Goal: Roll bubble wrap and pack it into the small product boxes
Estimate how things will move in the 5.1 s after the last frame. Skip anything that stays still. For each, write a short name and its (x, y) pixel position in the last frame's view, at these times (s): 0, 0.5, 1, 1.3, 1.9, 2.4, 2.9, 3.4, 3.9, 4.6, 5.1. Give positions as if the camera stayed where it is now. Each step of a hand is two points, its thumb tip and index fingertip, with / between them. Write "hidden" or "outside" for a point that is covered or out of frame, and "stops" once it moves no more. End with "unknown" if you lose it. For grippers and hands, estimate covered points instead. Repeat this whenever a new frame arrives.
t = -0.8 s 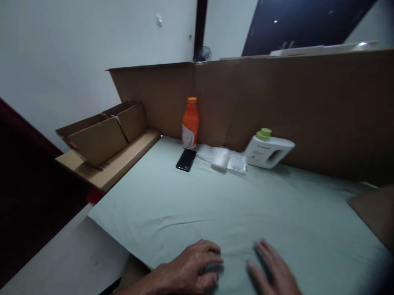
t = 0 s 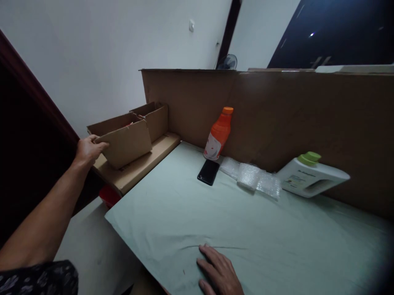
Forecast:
small cardboard box with red cracker packet: (123, 141) (220, 243) (220, 229) (217, 239) (208, 231) (237, 213) (264, 189) stops
bubble wrap strips: (259, 179) (259, 179) (259, 179) (259, 181) outside outside outside outside outside (236, 265) (255, 274)
left hand: (108, 141)/(105, 144) (176, 245)/(183, 247) (196, 238)/(190, 221) (191, 240)/(188, 242) (190, 241)/(185, 244) (209, 225)/(199, 213) (231, 199)/(225, 179) (215, 269)/(215, 251) outside/(259, 293) (189, 243)/(182, 240) (210, 256)/(212, 255)
right hand: (206, 277)/(198, 260) outside/(256, 272) outside/(275, 269) (262, 183)/(268, 176) outside (284, 263)/(269, 229) (300, 229)/(297, 212) outside outside outside outside

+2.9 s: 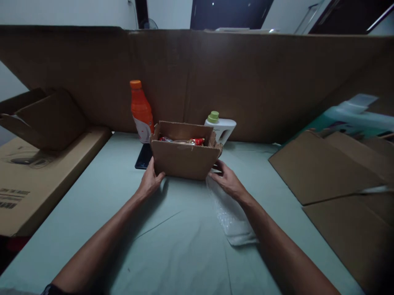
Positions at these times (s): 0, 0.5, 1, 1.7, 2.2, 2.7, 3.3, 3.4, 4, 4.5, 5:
bubble wrap strips: (231, 215) (231, 215) (214, 286) (173, 225) (181, 226) (175, 242) (158, 234) (162, 233) (173, 252) (178, 257) (176, 261)
left hand: (163, 172)/(157, 155) (153, 241)/(154, 225) (197, 258)/(190, 234) (123, 237)/(122, 234) (145, 235)/(148, 232) (150, 222)/(149, 219) (111, 225)/(104, 205) (129, 235)/(134, 218) (156, 234)/(160, 237) outside/(171, 273) (162, 286)/(169, 282)
right hand: (210, 173)/(210, 161) (249, 280)/(239, 241) outside (240, 238)/(229, 228) (225, 219)/(213, 218) (221, 247)/(202, 252) (212, 233)/(203, 227) (209, 232)/(207, 219) (196, 260)/(198, 263) outside/(195, 279) (212, 285)/(192, 270)

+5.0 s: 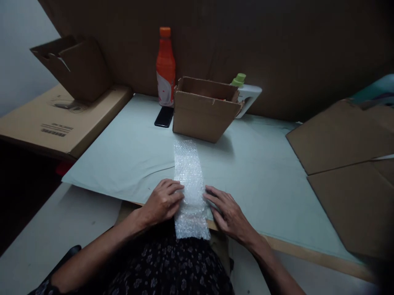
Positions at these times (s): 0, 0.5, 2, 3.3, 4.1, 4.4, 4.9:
small cardboard box with red cracker packet: (204, 111) (204, 111) (204, 111) (204, 111) (204, 111) (204, 111) (212, 111)
bubble wrap strips: (190, 188) (183, 192) (183, 177) (187, 197) (203, 179) (213, 176) (245, 171)
left hand: (179, 200)/(184, 199) (163, 211)/(176, 203) (172, 187)/(173, 176) (184, 196)/(175, 170) (201, 183)/(205, 172) (206, 178)/(212, 164) (193, 105)/(200, 106)
right hand: (216, 208)/(202, 196) (202, 224)/(188, 216) (190, 200)/(183, 190) (188, 198)/(183, 180) (209, 174)/(205, 174) (215, 170)/(212, 172) (253, 171)/(245, 169)

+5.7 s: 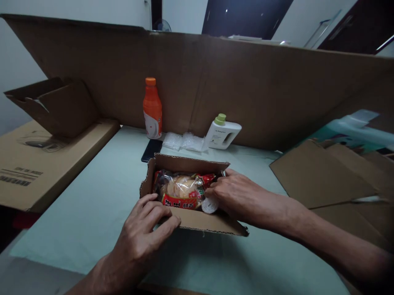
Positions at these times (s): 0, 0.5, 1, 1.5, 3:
small cardboard box with red cracker packet: (188, 199) (187, 196) (187, 195) (186, 191) (178, 199)
bubble wrap strips: (211, 204) (211, 203) (210, 202) (205, 201) (199, 213)
left hand: (164, 220)/(179, 220) (165, 218)/(179, 218) (165, 216)/(179, 216) (166, 215)/(180, 214) (147, 211)/(138, 192)
right hand: (220, 199)/(219, 208) (217, 198)/(216, 203) (217, 198)/(219, 203) (210, 196)/(215, 201) (201, 243)/(219, 196)

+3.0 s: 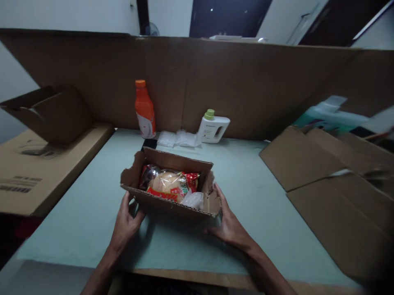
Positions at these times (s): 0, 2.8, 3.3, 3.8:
small cardboard box with red cracker packet: (172, 188) hidden (244, 154) (244, 154)
small cardboard box with white and red packet: (52, 115) hidden (138, 197) (154, 192)
right hand: (197, 226)/(210, 183) (177, 190)/(175, 184) (177, 225)/(175, 193) (188, 217)/(185, 194)

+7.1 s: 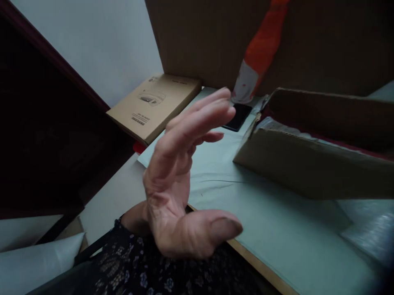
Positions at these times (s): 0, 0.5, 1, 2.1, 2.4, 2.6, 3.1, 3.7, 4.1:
bubble wrap strips: hidden hidden hidden hidden outside outside hidden (281, 213) (280, 205)

